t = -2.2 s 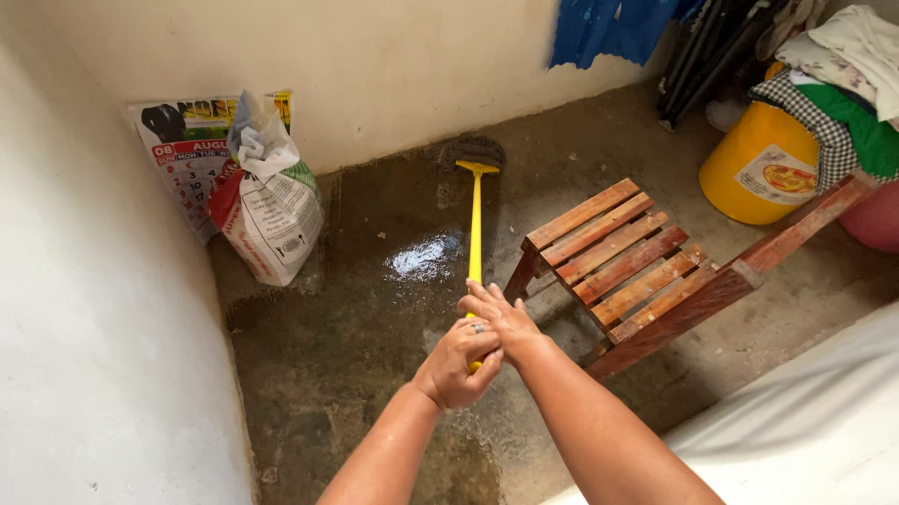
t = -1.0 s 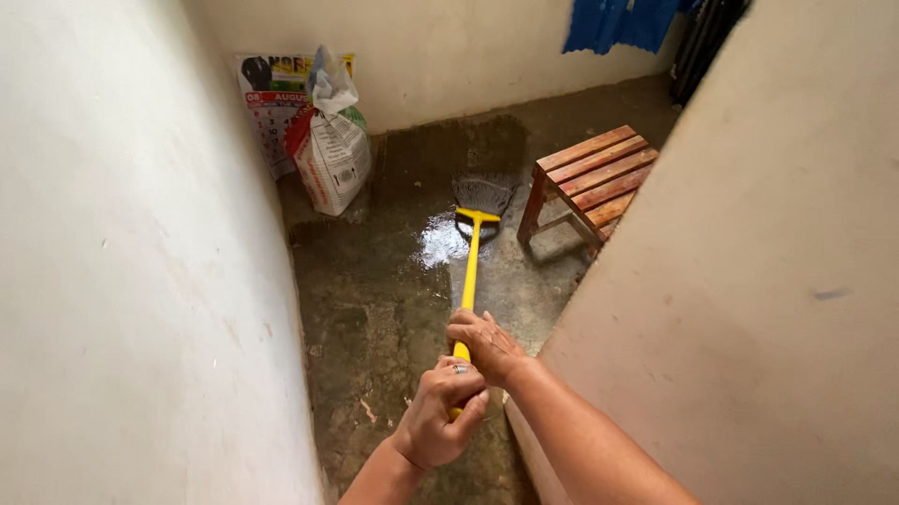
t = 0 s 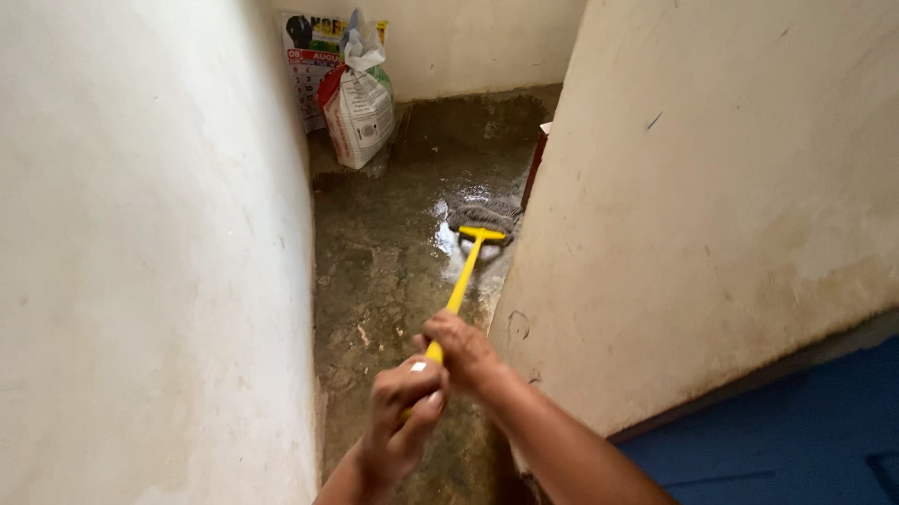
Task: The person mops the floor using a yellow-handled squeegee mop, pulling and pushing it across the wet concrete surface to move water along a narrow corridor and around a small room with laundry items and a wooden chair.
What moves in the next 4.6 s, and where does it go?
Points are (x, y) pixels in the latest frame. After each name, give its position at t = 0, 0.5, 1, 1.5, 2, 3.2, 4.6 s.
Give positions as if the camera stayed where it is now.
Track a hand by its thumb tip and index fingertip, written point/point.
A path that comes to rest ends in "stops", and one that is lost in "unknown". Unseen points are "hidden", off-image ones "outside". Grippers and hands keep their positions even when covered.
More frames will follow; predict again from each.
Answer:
yellow-handled mop: (461, 288) (474, 372) (459, 408) (425, 454) (467, 340) (447, 272) (395, 102)
left hand: (439, 396)/(429, 407) outside outside outside (423, 485)/(414, 488) (492, 365)/(482, 386) (405, 176)/(401, 175)
right hand: (419, 338)/(429, 343) (424, 413)/(438, 417) (418, 476)/(417, 468) outside/(355, 504) (428, 404)/(428, 388) (421, 313)/(421, 324) (392, 183)/(394, 178)

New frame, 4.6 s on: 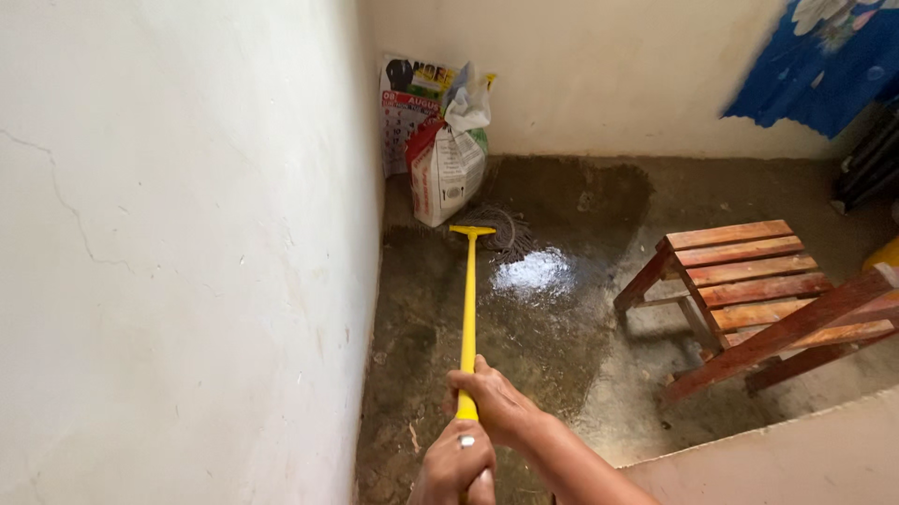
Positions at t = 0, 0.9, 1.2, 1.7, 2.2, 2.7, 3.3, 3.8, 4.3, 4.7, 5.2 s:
yellow-handled mop: (469, 309) (481, 238) (487, 214) (488, 180) (467, 233) (491, 297) (576, 248) (565, 158) (582, 124) (578, 84) (572, 65)
left hand: (483, 473)/(478, 472) (501, 357)/(491, 363) (496, 333)/(489, 332) (495, 250)/(494, 255) (442, 319)/(449, 337) (432, 431)/(418, 433) (514, 340)/(509, 344) (468, 136)/(470, 163) (529, 128)/(530, 138) (509, 57)/(510, 71) (527, 40)/(528, 50)
right hand: (455, 408)/(459, 401) (469, 318)/(473, 326) (473, 300)/(476, 297) (478, 262)/(478, 247) (428, 316)/(443, 306) (429, 349)/(446, 357) (514, 307)/(520, 305) (479, 196)/(488, 200) (518, 167)/(529, 170) (507, 113)/(516, 124) (525, 107)/(532, 105)

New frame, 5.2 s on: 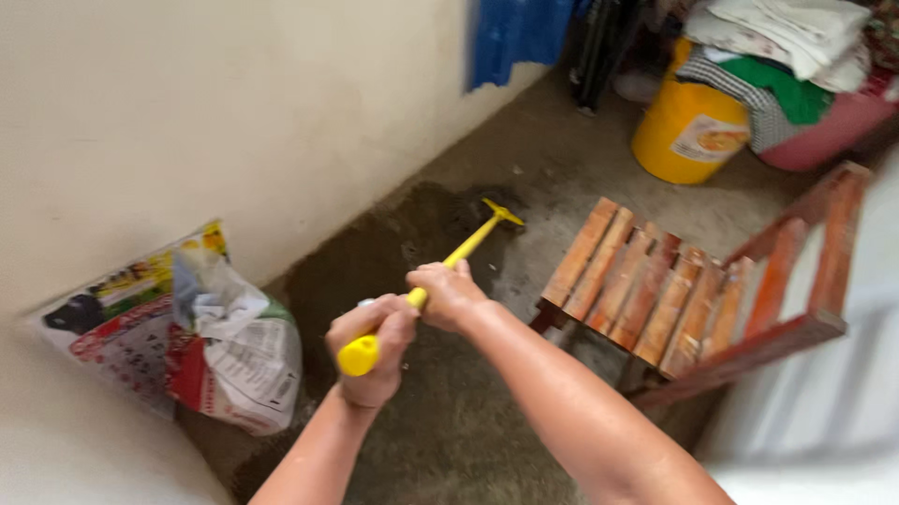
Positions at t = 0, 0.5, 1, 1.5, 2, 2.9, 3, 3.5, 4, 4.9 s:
yellow-handled mop: (459, 254) (430, 266) (462, 206) (497, 129) (488, 105) (362, 125) (349, 127) (382, 95) (413, 106) (466, 74)
left hand: (400, 313)/(409, 320) (310, 356)/(315, 382) (394, 278)/(390, 295) (466, 170)/(462, 177) (459, 134)/(459, 136) (245, 149)/(252, 176) (247, 145)/(254, 167) (299, 109)/(302, 117) (376, 139)/(369, 156) (433, 105)/(426, 119)
right hand: (409, 308)/(416, 298) (351, 330)/(369, 332) (402, 280)/(414, 281) (461, 201)/(467, 188) (462, 181)/(462, 144) (303, 184)/(301, 168) (305, 187)/(305, 172) (361, 169)/(355, 152) (363, 191)/(372, 178) (409, 135)/(421, 142)

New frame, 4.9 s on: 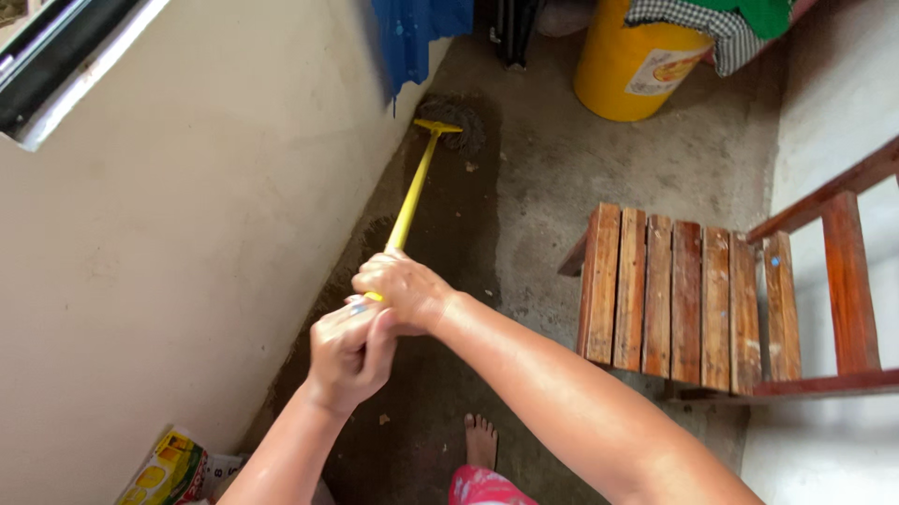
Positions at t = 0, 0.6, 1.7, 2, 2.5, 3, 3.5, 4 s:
yellow-handled mop: (412, 196) (459, 168) (458, 323) (493, 336) (553, 199) (525, 245) (460, 365) (486, 323)
left hand: (388, 309)/(385, 335) (399, 277)/(404, 313) (302, 453)/(308, 496) outside (549, 279)/(529, 302) (506, 336)/(489, 365) outside (427, 456)/(416, 479)
right hand: (354, 304)/(375, 302) (369, 291)/(397, 291) (318, 427)/(349, 415) (368, 431)/(390, 432) (493, 279)/(500, 274) (461, 331)/(466, 315) (337, 446)/(374, 433) (403, 404)/(418, 392)

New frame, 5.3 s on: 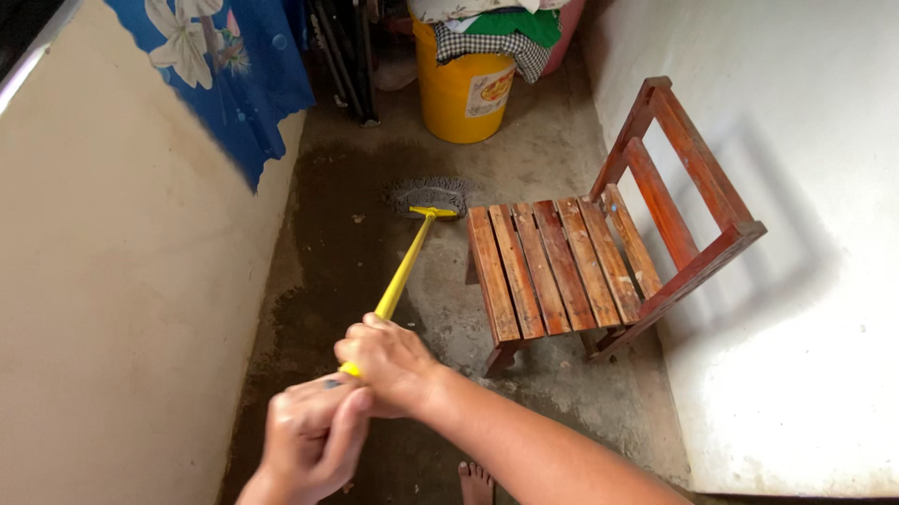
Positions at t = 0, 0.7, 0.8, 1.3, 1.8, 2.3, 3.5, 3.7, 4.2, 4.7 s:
yellow-handled mop: (403, 272) (435, 214) (441, 208) (441, 208) (440, 205) (409, 270) (412, 246) (427, 198) (442, 160) (444, 128)
slatted wooden chair: (583, 269) (583, 269) (583, 269) (583, 269) (583, 269) (583, 269) (583, 269) (583, 269) (596, 254) (579, 255)
left hand: (363, 392)/(356, 421) (418, 288)/(409, 323) (430, 283)/(425, 312) (444, 289)/(433, 319) (461, 273)/(447, 302) (348, 352)/(352, 393) (372, 228)/(372, 234) (384, 161)/(387, 173) (394, 121)/(397, 131) (381, 78)/(394, 113)
right hand: (344, 384)/(360, 370) (387, 307)/(403, 305) (401, 299)/(413, 297) (404, 304)/(412, 302) (415, 291)/(413, 275) (367, 335)/(363, 319) (589, 266)/(597, 233) (651, 244)/(672, 206) (660, 219)/(698, 185) (652, 194)/(667, 189)

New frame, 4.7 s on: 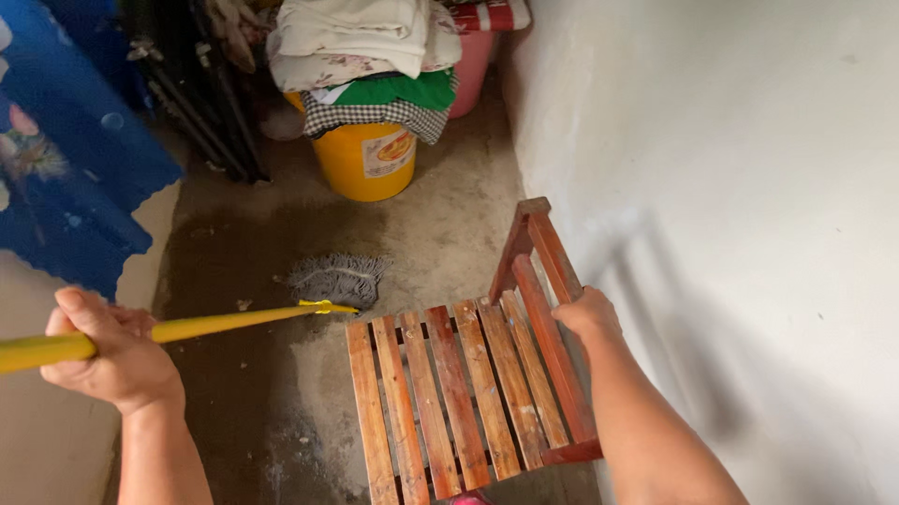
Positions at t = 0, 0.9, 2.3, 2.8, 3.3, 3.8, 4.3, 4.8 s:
yellow-handled mop: (225, 323) (258, 284) (260, 239) (295, 194) (338, 140) (304, 167) (283, 214) (259, 262)
slatted wooden chair: (478, 393) (499, 375) (510, 290) (509, 267) (517, 226) (514, 227) (501, 208) (499, 193)
left hand: (72, 301)/(126, 330) (74, 281)/(119, 315) (141, 191)/(169, 216) unknown
right hand: (556, 316)/(575, 304) (567, 311)/(569, 308) (595, 227)/(604, 211) (595, 218)/(601, 198) (580, 161)/(581, 145) (576, 167)/(593, 129) (572, 140)/(579, 105) (581, 142)/(597, 115)

